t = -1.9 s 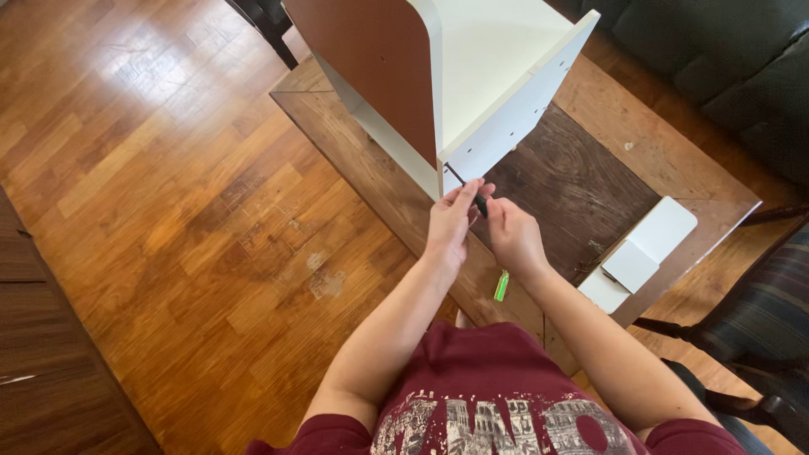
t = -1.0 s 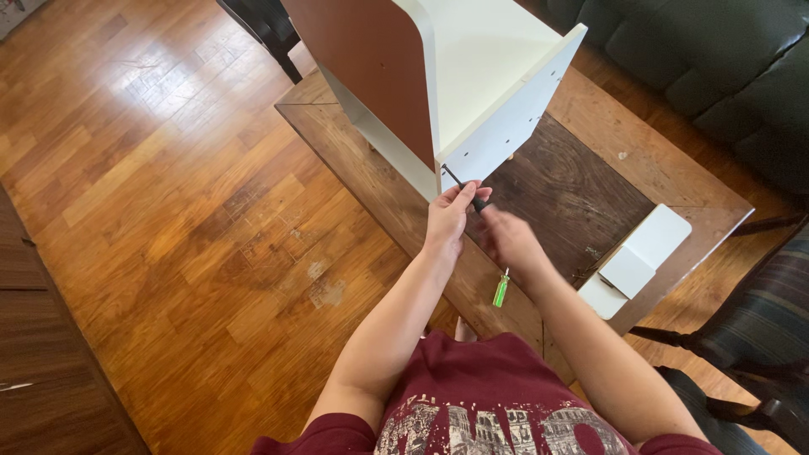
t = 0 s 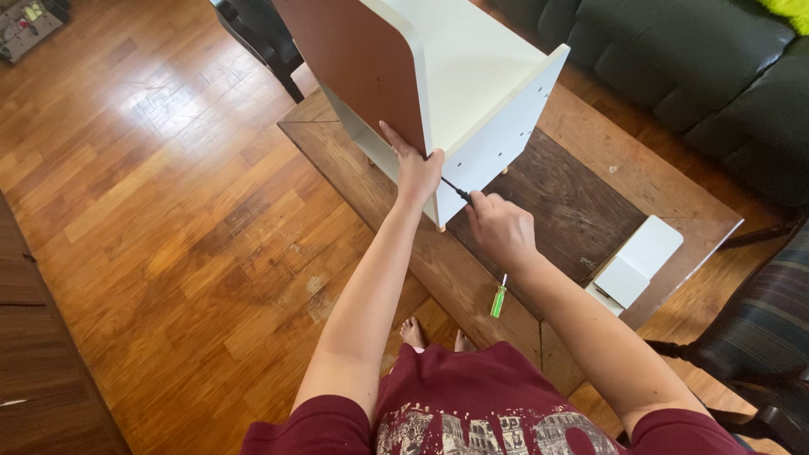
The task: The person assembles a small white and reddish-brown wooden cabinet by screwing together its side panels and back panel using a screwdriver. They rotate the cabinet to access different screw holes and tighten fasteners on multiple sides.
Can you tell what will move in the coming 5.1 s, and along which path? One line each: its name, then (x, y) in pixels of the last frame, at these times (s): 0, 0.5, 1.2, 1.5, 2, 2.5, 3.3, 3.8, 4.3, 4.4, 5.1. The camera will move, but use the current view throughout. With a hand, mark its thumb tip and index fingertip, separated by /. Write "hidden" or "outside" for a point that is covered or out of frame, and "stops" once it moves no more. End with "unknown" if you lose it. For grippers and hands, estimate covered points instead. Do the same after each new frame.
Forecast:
right hand: (471, 204)/(472, 198) (462, 203)/(463, 197) (464, 202)/(455, 208) (465, 206)/(460, 204) (462, 204)/(453, 210) (471, 201)/(460, 208) (471, 203)/(467, 203) (470, 200)/(461, 210) (472, 201)/(463, 215) (469, 201)/(465, 218) (470, 207)/(474, 208)

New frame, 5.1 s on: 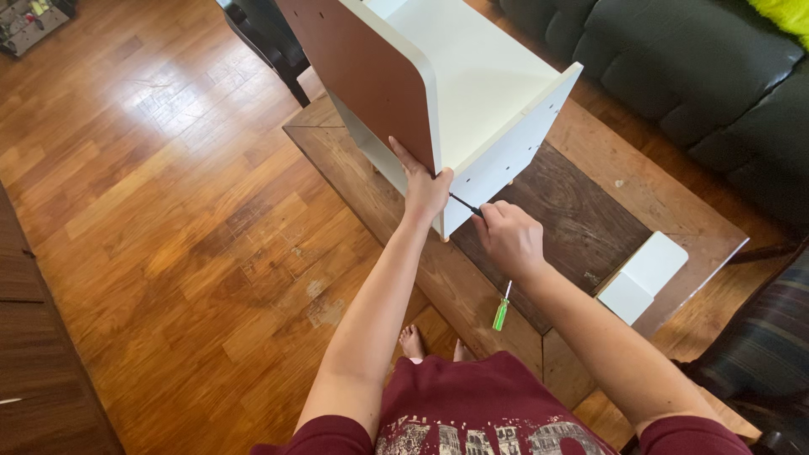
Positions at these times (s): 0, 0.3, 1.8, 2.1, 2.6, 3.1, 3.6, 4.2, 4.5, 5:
right hand: (477, 219)/(480, 220) (472, 214)/(465, 230) (482, 219)/(483, 210) (486, 217)/(475, 226) (481, 221)/(489, 219) (481, 225)/(478, 234) (480, 223)/(475, 226) (483, 226)/(483, 215) (484, 225)/(476, 234) (484, 229)/(478, 229)

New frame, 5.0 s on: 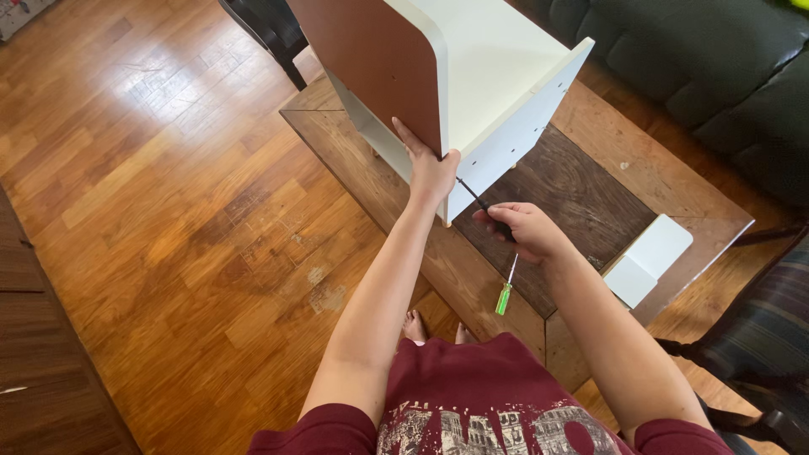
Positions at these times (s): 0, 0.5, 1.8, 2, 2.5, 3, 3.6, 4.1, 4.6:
black-handled screwdriver: (485, 209) (489, 200) (491, 198) (488, 199) (487, 198) (484, 203) (487, 208) (490, 213) (548, 320)
left hand: (451, 152)/(387, 119) (450, 153)/(388, 121) (463, 190)/(447, 187) (470, 190)/(475, 190) (472, 185)/(481, 185) (466, 186)/(477, 181) (457, 170)/(465, 174) (467, 184)/(478, 183) (530, 268)/(526, 268)
right hand: (488, 210)/(481, 211) (494, 208)/(498, 204) (501, 210)/(499, 197) (497, 209)/(495, 194) (497, 209)/(491, 197) (496, 218)/(494, 215) (493, 222)/(498, 214) (501, 229)/(493, 227) (546, 329)/(544, 327)

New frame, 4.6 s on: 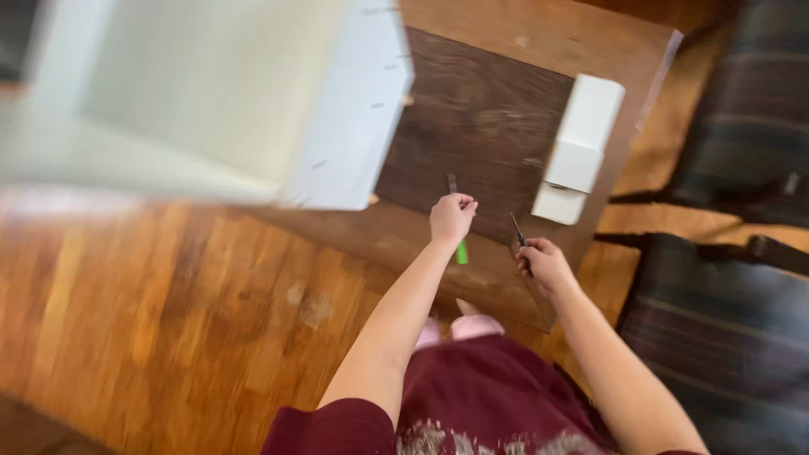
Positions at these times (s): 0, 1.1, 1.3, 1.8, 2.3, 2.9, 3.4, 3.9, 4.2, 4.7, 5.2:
black-handled screwdriver: (521, 238) (475, 225) (402, 230) (344, 229) (347, 225) (357, 226) (354, 224) (340, 226) (353, 227) (349, 228) (354, 221)
small dark screw: (321, 190) (321, 190) (321, 190) (321, 190) (305, 216) (313, 215) (311, 217) (297, 224) (312, 212) (308, 217) (314, 209)
left hand: (476, 202)/(473, 202) (456, 211)/(461, 209) (365, 218)/(383, 218) (322, 221)/(326, 209) (321, 215)/(325, 204) (322, 216)/(329, 208) (330, 217)/(338, 207) (320, 216)/(333, 210) (193, 216)/(225, 205) (150, 204)/(199, 203) (160, 203)/(192, 187)
right hand: (523, 248)/(521, 246) (481, 232)/(472, 226) (411, 244)/(404, 233) (357, 239)/(352, 240) (361, 229)/(354, 234) (372, 213)/(377, 229) (364, 212)/(353, 235) (345, 238)/(347, 223) (359, 219)/(354, 235) (348, 226)/(344, 236) (353, 218)/(353, 226)

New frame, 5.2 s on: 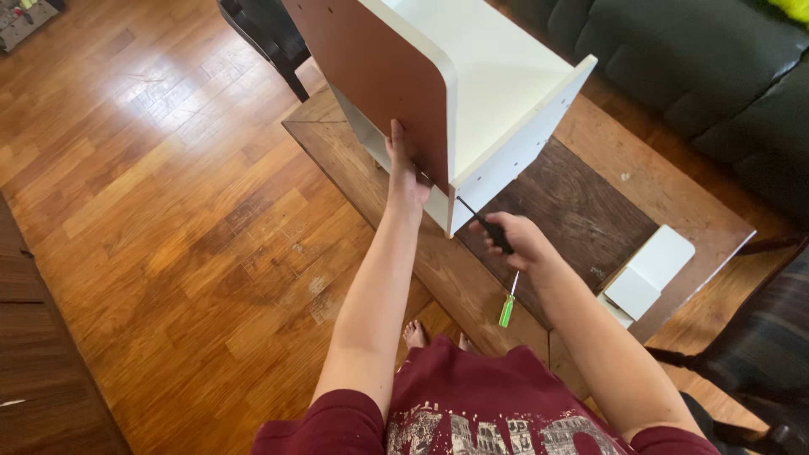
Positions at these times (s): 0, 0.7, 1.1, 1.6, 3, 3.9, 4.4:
left hand: (394, 124)/(390, 131) (413, 137)/(402, 141) (411, 142)/(404, 145) (412, 141)/(408, 141) (411, 143)/(413, 140) stops
right hand: (486, 218)/(477, 226) (492, 214)/(479, 225) (487, 222)/(490, 216) (489, 225)/(493, 215) (489, 231)/(479, 232) (498, 236)/(498, 220) (497, 236)/(498, 230)

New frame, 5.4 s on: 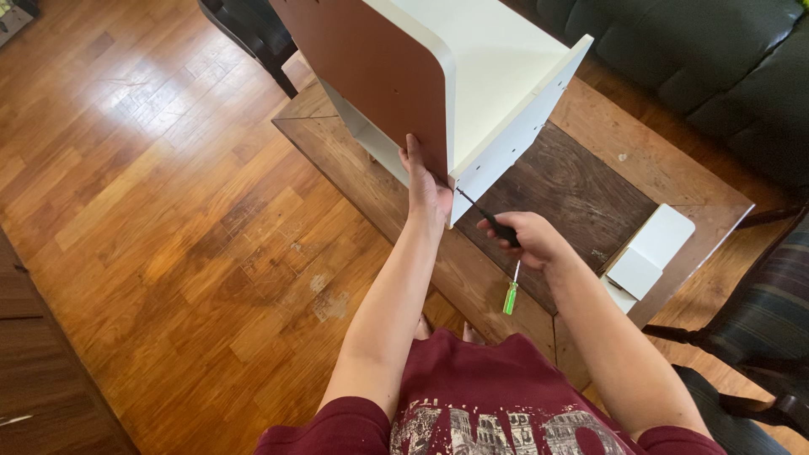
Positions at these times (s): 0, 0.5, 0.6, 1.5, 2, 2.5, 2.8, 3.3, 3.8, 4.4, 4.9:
black-handled screwdriver: (489, 219) (489, 219) (489, 220) (493, 210) (496, 211) (498, 187) (507, 202) (491, 189) (492, 217) (489, 211) (485, 212)
left hand: (409, 136)/(404, 139) (408, 137)/(407, 135) (409, 138)/(406, 137) (408, 137)/(408, 135) (410, 137)/(409, 136) (412, 140)/(409, 141) (414, 139)/(413, 137) (414, 140)/(414, 138) (425, 168)/(422, 172) (474, 201)/(481, 198) (472, 199)/(478, 196)
right hand: (497, 212)/(484, 223) (493, 218)/(486, 223) (491, 218)/(482, 223) (494, 218)/(497, 207) (495, 218)/(503, 206) (483, 190)/(477, 198) (493, 203)/(486, 206) (470, 188)/(470, 195) (493, 221)/(485, 217) stops

